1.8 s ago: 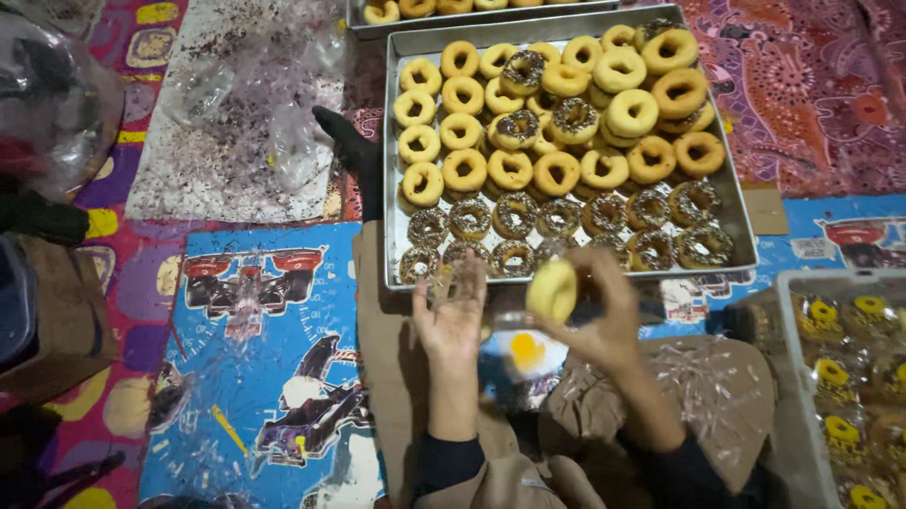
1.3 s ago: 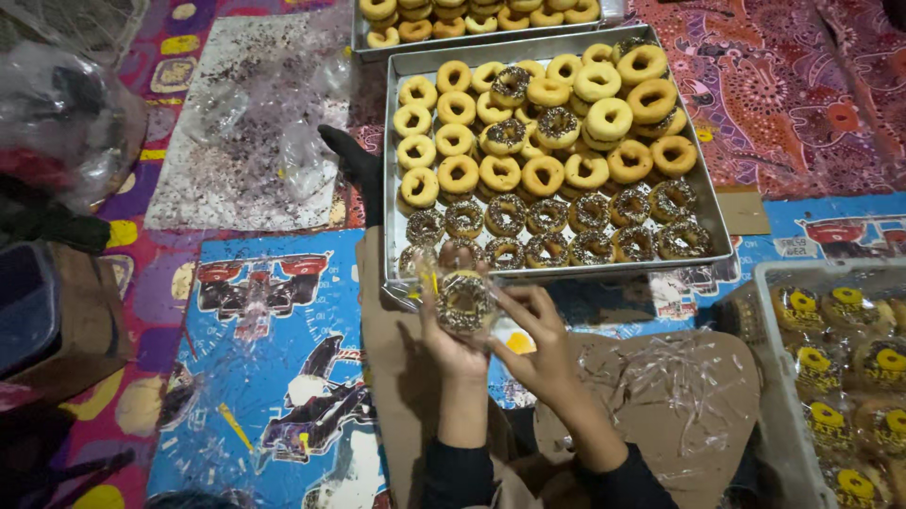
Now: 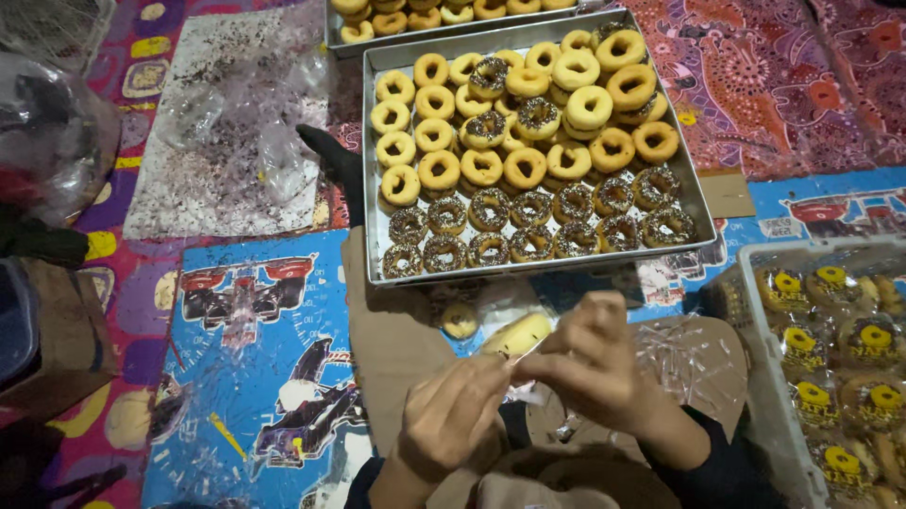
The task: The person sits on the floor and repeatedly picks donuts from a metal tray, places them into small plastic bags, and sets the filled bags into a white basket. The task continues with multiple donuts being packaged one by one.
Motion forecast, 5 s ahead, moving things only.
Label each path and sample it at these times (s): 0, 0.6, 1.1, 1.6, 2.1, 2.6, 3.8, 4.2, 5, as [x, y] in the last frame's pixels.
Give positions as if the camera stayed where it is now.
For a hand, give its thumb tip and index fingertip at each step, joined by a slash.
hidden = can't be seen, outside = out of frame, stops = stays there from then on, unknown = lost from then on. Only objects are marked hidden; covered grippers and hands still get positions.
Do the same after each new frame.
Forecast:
chocolate sprinkle donut: [517, 336] [420, 316] [437, 364] [455, 329] stops
chocolate sprinkle donut: [589, 107] [589, 107] [589, 107] [589, 107] [589, 107] [580, 107] [536, 372] [507, 343] [422, 387]
clear plastic bag with yellow logo: [517, 341] [417, 316] [437, 367] [455, 329] stops
clear plastic bag with yellow logo: hidden hidden hidden [499, 351] [599, 316] [407, 290] [538, 370] [509, 347] [423, 391]
left hand: [499, 380]/[498, 361] [394, 339]/[393, 337] [422, 383]/[415, 388] [465, 340]/[448, 324] [545, 333]/[529, 304] [388, 284]/[401, 274] [502, 351]/[493, 341] [480, 376]/[490, 355] [406, 396]/[399, 400]
right hand: [532, 373]/[528, 357] [451, 334]/[451, 330] [489, 355]/[499, 353] [507, 347]/[503, 340] [575, 357]/[575, 326] [568, 120]/[581, 85] [539, 340]/[522, 307] [553, 350]/[551, 327] [473, 371]/[476, 382]

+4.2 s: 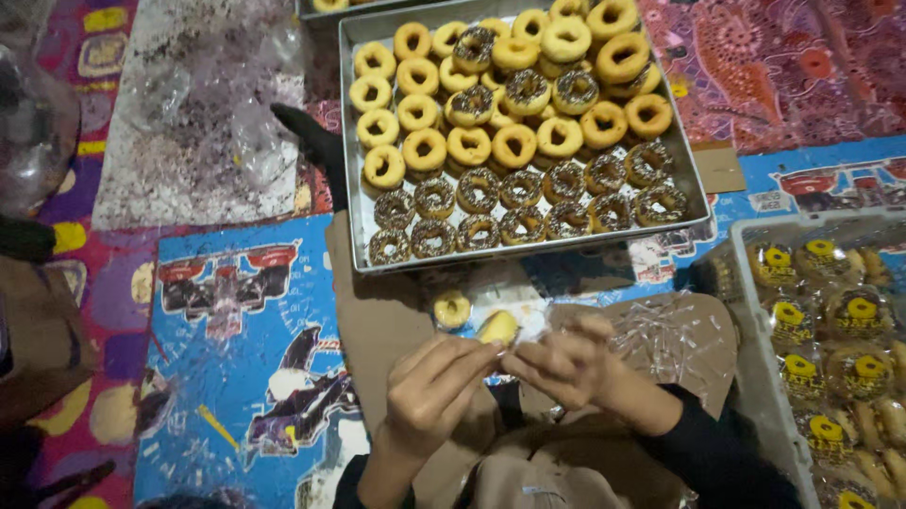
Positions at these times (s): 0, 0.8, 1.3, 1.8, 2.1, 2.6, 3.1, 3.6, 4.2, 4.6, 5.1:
chocolate sprinkle donut: [497, 331] [413, 371] [451, 308] [451, 310] [451, 310] [451, 310] [451, 310] [451, 310] [451, 310] [451, 310] [507, 324]
chocolate sprinkle donut: [469, 106] [469, 106] [469, 106] [469, 106] [469, 106] [442, 116] [394, 285] [502, 353] [433, 395] [393, 323] [449, 323]
clear plastic bag with yellow logo: [500, 334] [414, 375] [451, 308] [451, 310] [451, 310] [451, 310] [451, 310] [451, 310] [451, 310] [451, 310] [507, 324]
clear plastic bag with yellow logo: [518, 311] [518, 311] [487, 323] [506, 312] [536, 245] [288, 239] [354, 305] [496, 404] [401, 468] [383, 330] [444, 313]
left hand: [470, 366]/[479, 345] [396, 382]/[390, 386] [452, 316]/[439, 310] [521, 314]/[508, 301] [490, 288]/[483, 256] [284, 262]/[304, 239] [393, 296]/[375, 262] [485, 358]/[475, 349] [405, 386]/[398, 380] [380, 356]/[372, 365] [430, 329]/[423, 339]
right hand: [545, 334]/[541, 311] [463, 353]/[467, 364] [493, 315]/[490, 304] [528, 331]/[521, 323] [502, 326]/[504, 285] [438, 155]/[461, 73] [439, 319]/[467, 250] [522, 351]/[506, 306] [588, 352]/[574, 321] [428, 342]/[429, 341] [461, 330]/[481, 301]

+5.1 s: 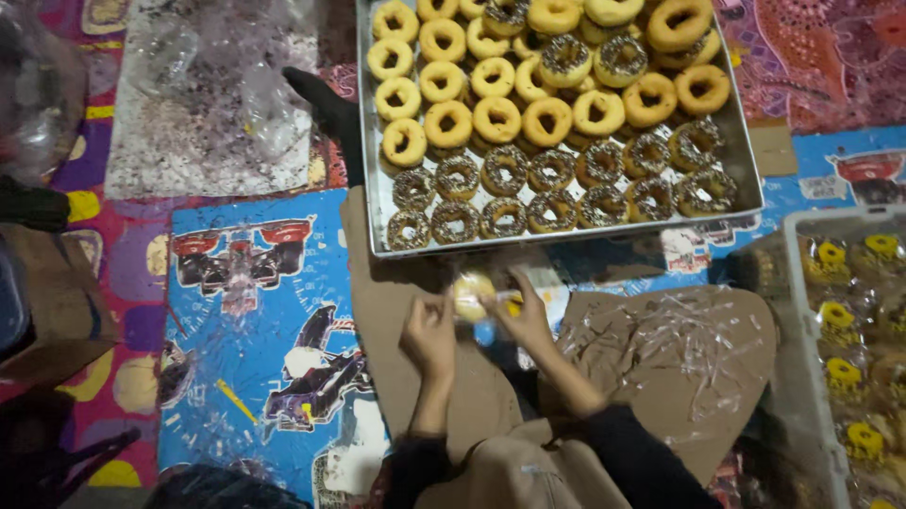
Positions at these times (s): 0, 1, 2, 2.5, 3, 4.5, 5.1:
chocolate sprinkle donut: hidden [550, 294] [550, 294] [491, 290] [523, 292] [793, 327] [698, 352]
chocolate sprinkle donut: [533, 303] [708, 361] outside hidden hidden hidden hidden
chocolate sprinkle donut: [471, 296] [713, 363] outside hidden hidden hidden hidden
bagged donut: hidden hidden hidden hidden [483, 295] [620, 342] [623, 351]
clear plastic bag with yellow logo: hidden [550, 294] [550, 294] [491, 290] [523, 292] [793, 327] [698, 352]
clear plastic bag with yellow logo: [533, 303] [708, 361] outside hidden hidden hidden hidden
clear plastic bag with yellow logo: [471, 296] [708, 363] outside hidden hidden hidden hidden
left hand: [451, 301]/[443, 310] [716, 430]/[751, 408] [495, 319]/[511, 317] [477, 318]/[466, 284] [504, 315]/[494, 291] [595, 313]/[599, 314] [606, 323]/[597, 325]
right hand: [483, 304]/[506, 274] [712, 374]/[696, 348] outside unknown

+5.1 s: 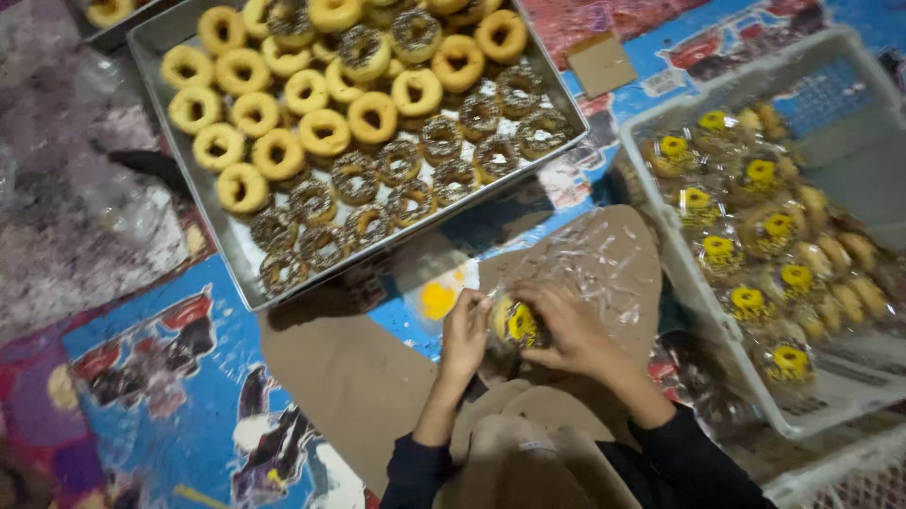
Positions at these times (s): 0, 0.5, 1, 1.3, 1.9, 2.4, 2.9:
chocolate sprinkle donut: [518, 321] [846, 318] [825, 288] hidden hidden hidden hidden
bagged donut: [507, 321] [838, 321] [820, 296] hidden hidden hidden hidden
clear plastic bag with yellow logo: [518, 321] [846, 318] [825, 288] hidden hidden hidden hidden
clear plastic bag with yellow logo: [436, 293] [436, 293] [436, 293] [436, 293] [408, 293] [405, 294] [299, 315]
left hand: [487, 299]/[483, 303] [462, 303]/[472, 292] [436, 311]/[445, 306] [398, 333]/[406, 327] [434, 342]/[413, 316] [394, 307]/[378, 303] [263, 318]/[289, 284]
right hand: [519, 354]/[514, 295] [810, 328]/[887, 314] [790, 281]/[823, 232] [745, 225]/[777, 197] [414, 317]/[411, 297] [424, 306]/[416, 300] [389, 363]/[369, 332]

